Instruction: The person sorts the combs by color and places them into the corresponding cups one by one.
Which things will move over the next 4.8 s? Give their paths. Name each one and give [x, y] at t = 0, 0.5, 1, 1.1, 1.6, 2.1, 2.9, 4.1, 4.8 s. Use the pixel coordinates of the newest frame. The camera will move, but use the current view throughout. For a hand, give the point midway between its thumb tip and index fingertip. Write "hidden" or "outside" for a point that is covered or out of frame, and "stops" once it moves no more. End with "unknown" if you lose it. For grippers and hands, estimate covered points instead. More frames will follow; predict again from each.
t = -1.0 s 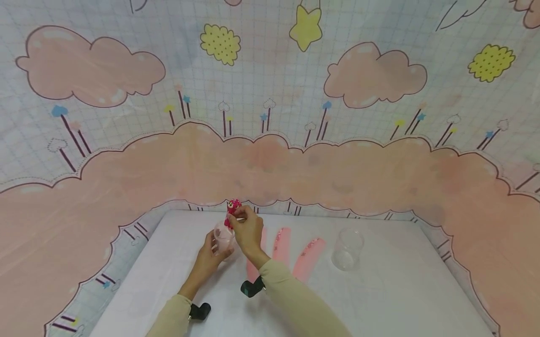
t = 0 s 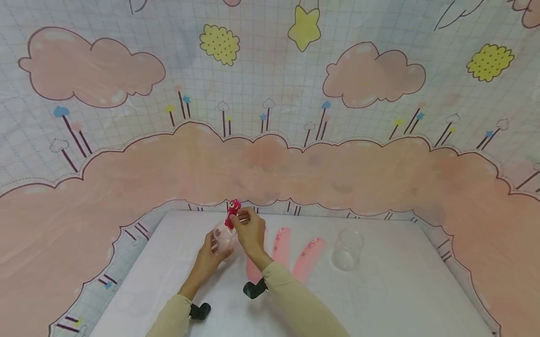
right hand: [229, 214] [242, 209] [256, 214] [260, 215] [279, 216] [298, 215] [339, 217] [344, 240] [342, 240]

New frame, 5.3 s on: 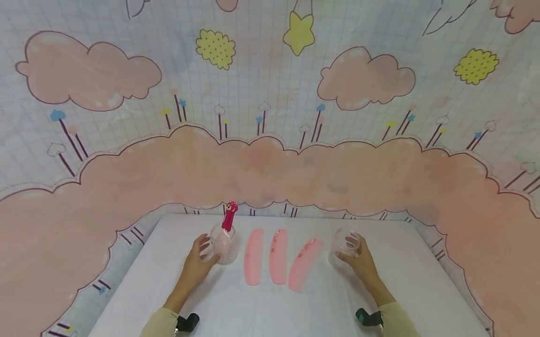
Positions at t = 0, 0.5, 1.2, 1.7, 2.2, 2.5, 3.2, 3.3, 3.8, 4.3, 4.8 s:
left hand: [208, 243] [209, 253] [239, 259] [260, 246] [282, 246] [292, 247] [299, 251] [300, 252] [301, 257] [300, 254] [301, 251]

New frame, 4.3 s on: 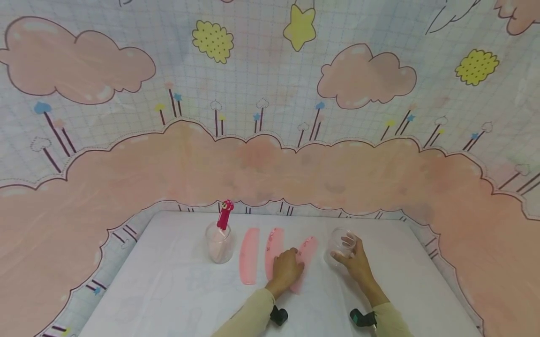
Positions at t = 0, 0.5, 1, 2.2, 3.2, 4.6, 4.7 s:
pink comb with flower print: [303, 261] [303, 259] [299, 254] [313, 228] [331, 210] [345, 222] [345, 223]
left hand: [295, 258] [295, 254] [289, 249] [301, 229] [321, 215] [333, 222] [334, 222]

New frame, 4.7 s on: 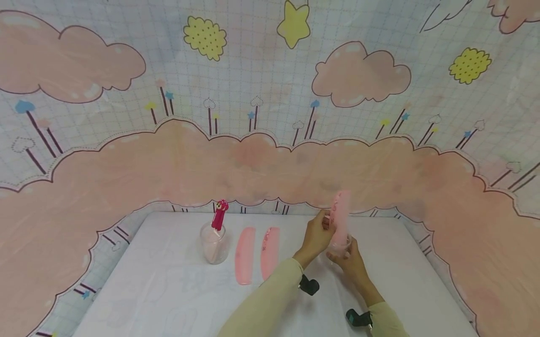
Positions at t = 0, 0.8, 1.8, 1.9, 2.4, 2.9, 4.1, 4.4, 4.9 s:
pink comb with flower print: [340, 222] [337, 228] [336, 233] stops
left hand: [329, 221] [328, 225] [326, 230] [325, 230] [318, 229] [308, 227] [276, 235] [272, 236] [264, 236]

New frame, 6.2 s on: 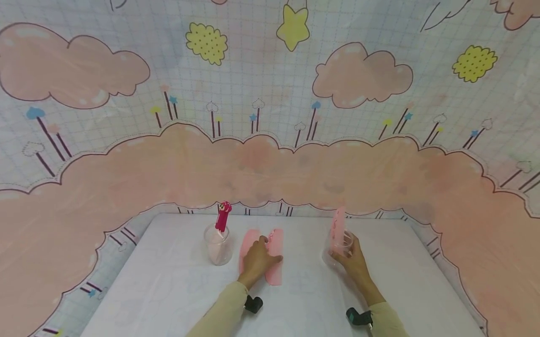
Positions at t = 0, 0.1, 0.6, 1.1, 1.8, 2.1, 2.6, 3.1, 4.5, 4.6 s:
pink comb with flower print: [275, 256] [275, 256] [275, 258] [274, 256] [279, 249] [280, 242] [280, 235] [288, 229] [322, 213] [323, 213]
left hand: [269, 249] [270, 250] [268, 253] [269, 248] [270, 244] [272, 237] [272, 231] [278, 227] [310, 215] [312, 214]

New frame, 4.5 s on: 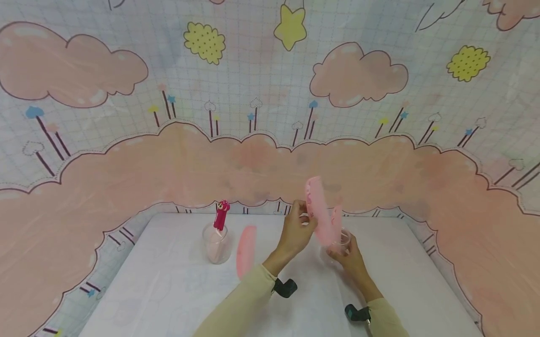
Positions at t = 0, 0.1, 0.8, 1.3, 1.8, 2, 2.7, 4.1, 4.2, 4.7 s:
pink comb with flower print: [319, 211] [321, 211] [332, 211] [334, 214] [334, 215] [335, 218] [336, 225] [336, 232] stops
left hand: [308, 213] [310, 212] [321, 211] [325, 213] [325, 215] [325, 216] [326, 225] [319, 229] [316, 228] [303, 229]

